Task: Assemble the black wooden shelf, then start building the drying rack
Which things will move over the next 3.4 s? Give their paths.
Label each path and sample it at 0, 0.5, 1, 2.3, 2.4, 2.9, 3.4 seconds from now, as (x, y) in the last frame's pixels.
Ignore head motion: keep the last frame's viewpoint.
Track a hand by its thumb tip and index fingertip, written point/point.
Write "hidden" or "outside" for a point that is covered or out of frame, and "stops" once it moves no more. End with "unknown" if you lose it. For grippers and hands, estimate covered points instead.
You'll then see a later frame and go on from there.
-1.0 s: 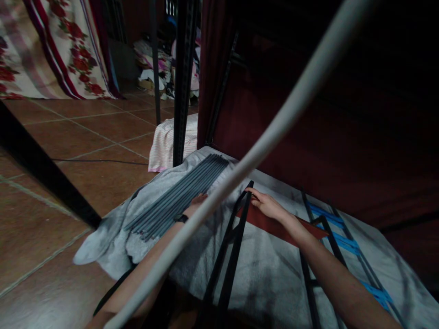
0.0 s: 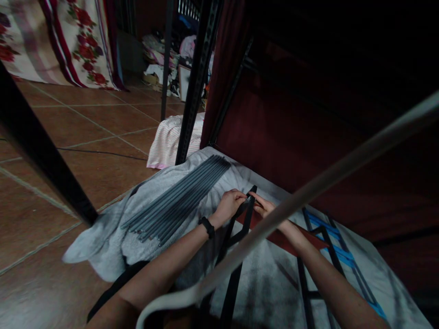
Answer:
right hand: (255, 208)/(249, 193) (255, 208)/(248, 192) (256, 207)/(254, 201) (255, 208)/(256, 205) stops

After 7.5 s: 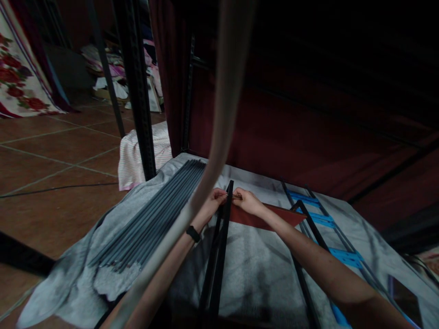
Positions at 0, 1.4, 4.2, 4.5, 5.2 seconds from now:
left hand: (230, 195)/(226, 197) (219, 203)/(218, 206) (220, 215)/(220, 218) stops
right hand: (234, 202)/(235, 201) (235, 203)/(232, 193) (236, 204)/(228, 194) stops

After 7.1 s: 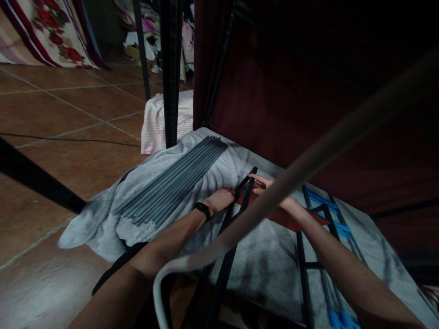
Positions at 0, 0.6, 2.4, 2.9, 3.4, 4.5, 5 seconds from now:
two-tier wooden shelf with black metal frame: (274, 216) (275, 215) (275, 207) (276, 206) (276, 206) (279, 208) (288, 214)
right hand: (253, 191)/(246, 175) (254, 191)/(247, 176) (328, 224)/(322, 207) (384, 308)/(360, 290) (343, 227)/(341, 223) (332, 218)/(336, 223) (341, 222)/(344, 228)

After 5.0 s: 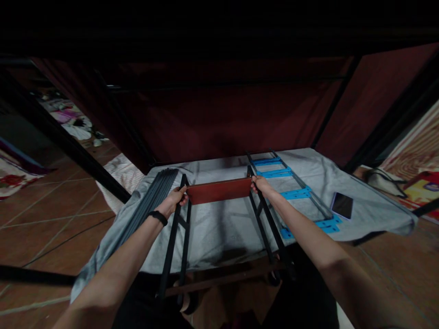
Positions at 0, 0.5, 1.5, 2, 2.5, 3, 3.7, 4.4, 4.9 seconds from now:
two-tier wooden shelf with black metal frame: (219, 194) (209, 158) (213, 178) (214, 184) (213, 185) (211, 185) (214, 184) (208, 184) (207, 185)
left hand: (187, 186)/(184, 189) (146, 143)/(145, 146) (148, 195)/(153, 184) (145, 207)/(152, 195) (148, 210)/(149, 197) (144, 212)/(145, 198) (142, 214)/(148, 202) (128, 209)/(128, 214) (130, 211)/(127, 216)
right hand: (251, 177)/(252, 180) (262, 135)/(263, 140) (289, 170)/(279, 168) (291, 182)/(281, 175) (289, 184)/(283, 179) (284, 183)/(280, 179) (291, 182)/(289, 181) (284, 180)/(283, 184) (283, 180)/(282, 188)

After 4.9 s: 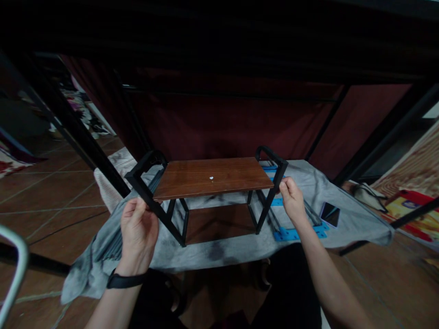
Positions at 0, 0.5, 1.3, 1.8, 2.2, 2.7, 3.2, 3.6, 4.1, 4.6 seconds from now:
two-tier wooden shelf with black metal frame: (213, 183) (215, 184) (209, 184) (212, 183) (219, 183) (227, 182) (223, 183) (222, 183) (220, 183) (218, 183)
left hand: (147, 198)/(143, 203) (148, 200)/(146, 201) (121, 181)/(136, 174) (160, 171)/(160, 164) (165, 166)/(164, 163) (175, 165)/(172, 163) (168, 165)/(167, 165) stops
right hand: (281, 183)/(279, 190) (284, 185)/(281, 186) (276, 167)/(274, 164) (260, 159)/(257, 158) (260, 157)/(261, 163) (265, 159)/(267, 162) (262, 157)/(265, 163) (261, 155)/(267, 164) stops

